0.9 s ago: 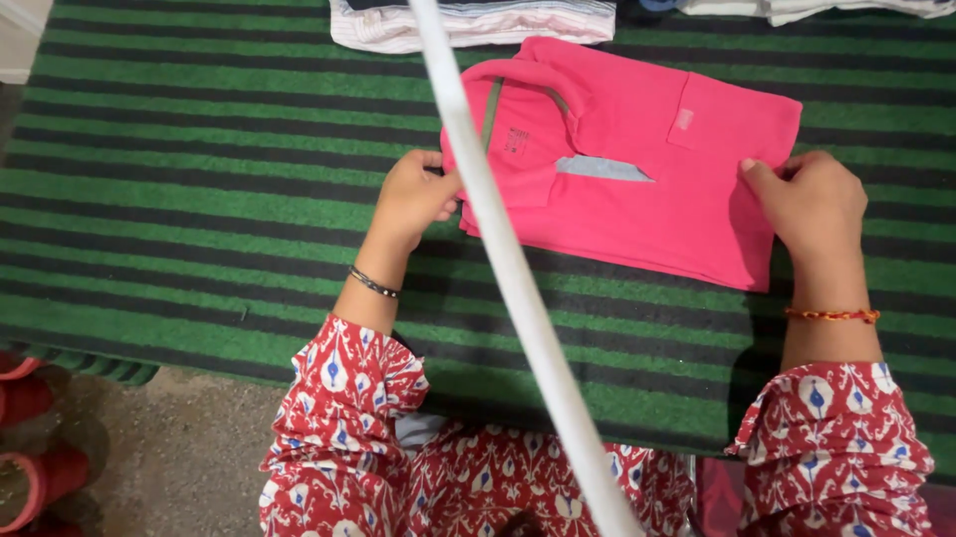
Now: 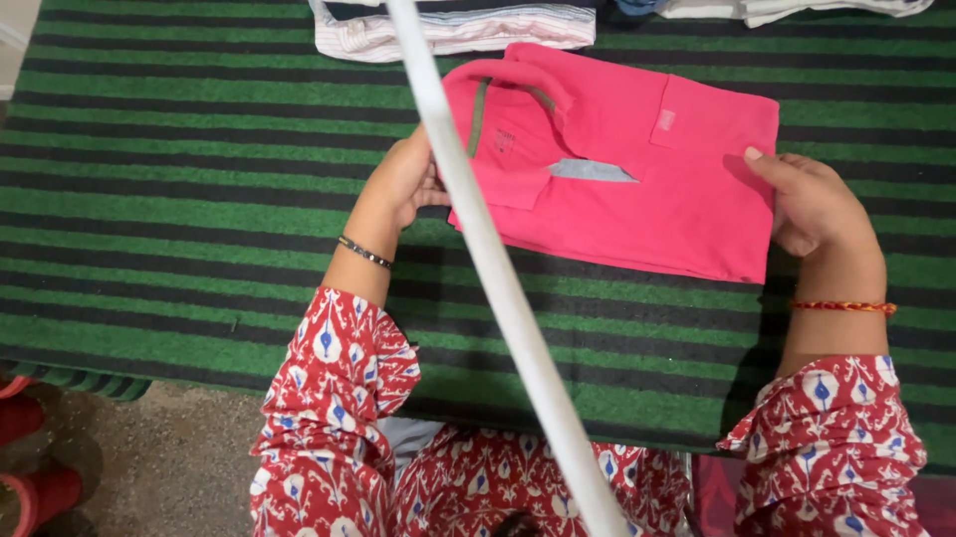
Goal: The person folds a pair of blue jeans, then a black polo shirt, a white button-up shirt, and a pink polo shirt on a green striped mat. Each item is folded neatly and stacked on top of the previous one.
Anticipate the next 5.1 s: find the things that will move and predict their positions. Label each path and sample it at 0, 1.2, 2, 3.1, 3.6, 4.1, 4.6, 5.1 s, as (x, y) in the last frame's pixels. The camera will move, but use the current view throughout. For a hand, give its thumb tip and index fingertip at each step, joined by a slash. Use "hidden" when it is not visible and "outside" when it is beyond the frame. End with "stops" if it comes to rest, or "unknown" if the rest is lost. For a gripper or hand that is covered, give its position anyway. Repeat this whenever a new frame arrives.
pink polo shirt: (609, 161) (675, 173) outside outside outside stops
left hand: (433, 112)/(460, 152) (494, 115)/(498, 91) outside outside (495, 78)/(443, 19) (599, 193)/(597, 146) (598, 192)/(604, 146) (605, 196)/(606, 151)
right hand: (749, 149)/(738, 164) (826, 169)/(814, 113) outside outside (591, 91)/(602, 35) (604, 194)/(614, 148) (608, 193)/(620, 147) (612, 199)/(622, 154)

